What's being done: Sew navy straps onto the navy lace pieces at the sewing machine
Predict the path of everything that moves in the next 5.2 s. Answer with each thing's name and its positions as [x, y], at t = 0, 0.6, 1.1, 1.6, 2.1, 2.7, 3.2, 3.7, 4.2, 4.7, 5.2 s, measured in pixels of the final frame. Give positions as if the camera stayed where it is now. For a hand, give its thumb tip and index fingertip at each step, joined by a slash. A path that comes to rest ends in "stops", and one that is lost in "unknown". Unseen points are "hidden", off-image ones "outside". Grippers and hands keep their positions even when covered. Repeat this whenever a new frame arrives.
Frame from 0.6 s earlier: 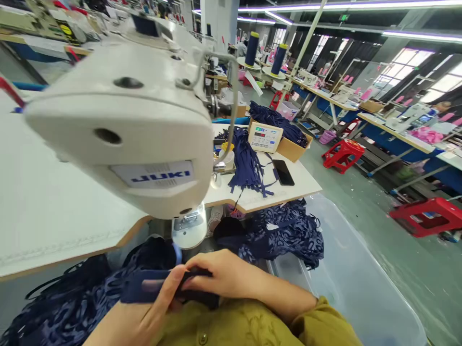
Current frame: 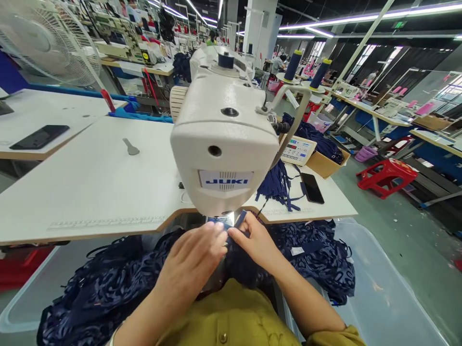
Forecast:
navy lace garment piece: [237, 248] [231, 242] [231, 243] [232, 242] [230, 244] [233, 244] [243, 255] [239, 265] [235, 258] [235, 257] [234, 249]
left hand: [220, 249]/[225, 234] [220, 251]/[226, 232] [219, 246]/[224, 227] [220, 246]/[223, 226] [220, 246]/[221, 227] [217, 247]/[221, 230] [194, 249]/[199, 244] [215, 255]/[230, 239] [214, 251]/[225, 231] [212, 248]/[226, 229] [210, 251]/[222, 227]
right hand: [230, 230]/[237, 231] [237, 224]/[229, 216] [233, 217]/[228, 224] [232, 217]/[230, 226] [231, 218]/[229, 229] [239, 221]/[239, 225] [251, 230]/[252, 229] [228, 224]/[230, 230] [235, 215]/[235, 216] [234, 214]/[235, 216] [252, 197]/[251, 199]

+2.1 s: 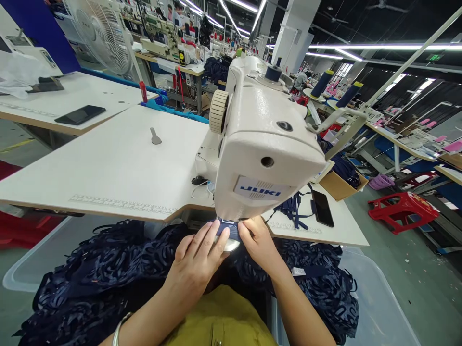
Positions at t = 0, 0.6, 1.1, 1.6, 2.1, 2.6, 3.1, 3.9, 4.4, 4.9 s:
navy lace garment piece: [237, 250] [239, 250] [249, 264] [243, 274] [241, 266] [241, 265] [240, 256] [238, 263] [245, 254] [241, 254]
navy strap: hidden hidden hidden hidden hidden hidden hidden [291, 216] [253, 228] [255, 219]
left hand: [227, 250]/[231, 231] [223, 250]/[231, 234] [203, 248]/[208, 243] [221, 258]/[238, 245] [221, 253]/[235, 236] [219, 251]/[236, 234] [216, 253]/[233, 231] [217, 256]/[230, 248] [236, 258]/[241, 241] [220, 260]/[240, 248]
right hand: [241, 224]/[238, 234] [247, 227]/[246, 232] [260, 241]/[260, 239] [238, 229]/[238, 235] [246, 221]/[246, 222] [244, 220]/[245, 222] [263, 206]/[262, 208] [294, 213]/[290, 216] [262, 217]/[245, 222] [244, 227]/[243, 219]

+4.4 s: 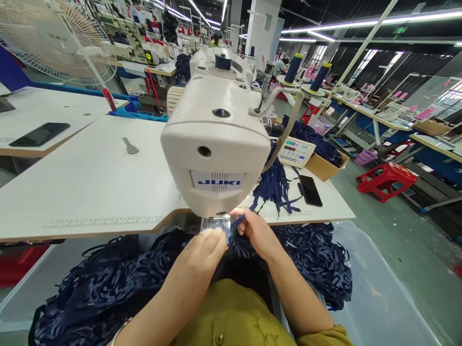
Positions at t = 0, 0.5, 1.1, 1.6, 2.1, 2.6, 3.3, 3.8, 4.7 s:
navy lace garment piece: [232, 248] [229, 249] [233, 246] [232, 240] [233, 239] [234, 240] [229, 241] stops
navy strap: [239, 221] [241, 213] [239, 213] [230, 217] hidden hidden hidden hidden hidden
left hand: [224, 253]/[228, 237] [210, 258]/[227, 243] [213, 252]/[229, 239] [223, 248]/[228, 232] [227, 241]/[227, 226] [228, 239]/[226, 224] [226, 241]/[221, 226] [225, 244]/[227, 229] [228, 239]/[227, 224]
right hand: [246, 209]/[231, 217] [230, 222]/[229, 215] [230, 221]/[227, 215] [229, 212]/[227, 213] [226, 210]/[221, 211] [223, 209]/[216, 209] [222, 206]/[214, 203] [227, 207]/[222, 208] [226, 207]/[220, 209]

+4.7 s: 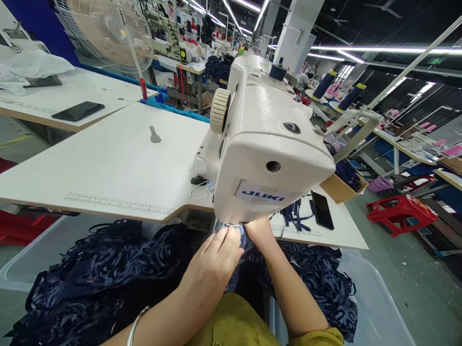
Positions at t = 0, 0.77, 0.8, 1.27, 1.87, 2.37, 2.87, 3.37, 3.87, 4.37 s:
navy lace garment piece: [242, 252] hidden hidden hidden [218, 284] [217, 282] [223, 286] [231, 296] [230, 281] [227, 277]
navy strap: hidden hidden hidden [263, 215] [234, 254] [229, 255] [231, 264] [236, 267] [236, 258] [260, 256]
right hand: [240, 212]/[233, 213] [237, 206]/[232, 202] [237, 206]/[233, 203] [293, 203]/[289, 209] [243, 259]/[238, 257] [237, 260]/[232, 259] [237, 263]/[229, 263] [236, 262]/[232, 264] [250, 254]/[248, 253] [249, 262]/[245, 262]

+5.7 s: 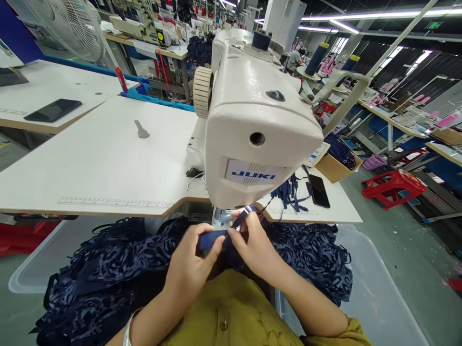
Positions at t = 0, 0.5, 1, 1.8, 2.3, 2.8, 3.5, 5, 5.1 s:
navy lace garment piece: [220, 248] [233, 240] [239, 236] [241, 234] [238, 230] [234, 245] [250, 256] [226, 247] [229, 248]
left hand: [218, 239]/[211, 229] [220, 242]/[236, 233] [231, 235]/[238, 220] [231, 233]/[238, 218] [230, 235]/[231, 217] [233, 234]/[237, 218] [227, 263]/[231, 245] [215, 233]/[227, 221] [216, 238]/[236, 226]
right hand: [234, 231]/[232, 216] [239, 215]/[239, 212] [238, 200]/[233, 205] [236, 199]/[229, 199] [239, 210]/[236, 209] [215, 259]/[211, 244] [261, 231]/[257, 245] [232, 222]/[232, 224] [235, 219]/[237, 221]

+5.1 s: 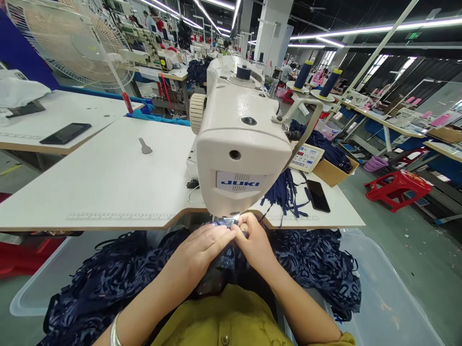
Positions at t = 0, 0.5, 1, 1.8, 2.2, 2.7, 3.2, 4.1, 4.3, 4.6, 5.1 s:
navy lace garment piece: [228, 256] [237, 245] [237, 244] [235, 243] [238, 244] [233, 249] [235, 247] [232, 245] [232, 242] [233, 240] [254, 276]
left hand: [215, 246]/[234, 234] [219, 241]/[232, 229] [219, 240]/[231, 227] [217, 237]/[228, 226] [236, 245]/[232, 225] [219, 248]/[236, 233] [215, 245]/[233, 229] [212, 244]/[230, 229] [212, 244]/[228, 229] [221, 248]/[233, 231] [262, 276]/[258, 244]
right hand: [233, 228]/[235, 229] [241, 213]/[240, 212] [241, 210]/[235, 208] [238, 212]/[233, 211] [240, 211]/[236, 212] [239, 218]/[241, 219] [240, 216]/[241, 217] [239, 214]/[238, 213] [242, 209]/[240, 214] [244, 219]/[235, 239] [261, 264]/[265, 264]

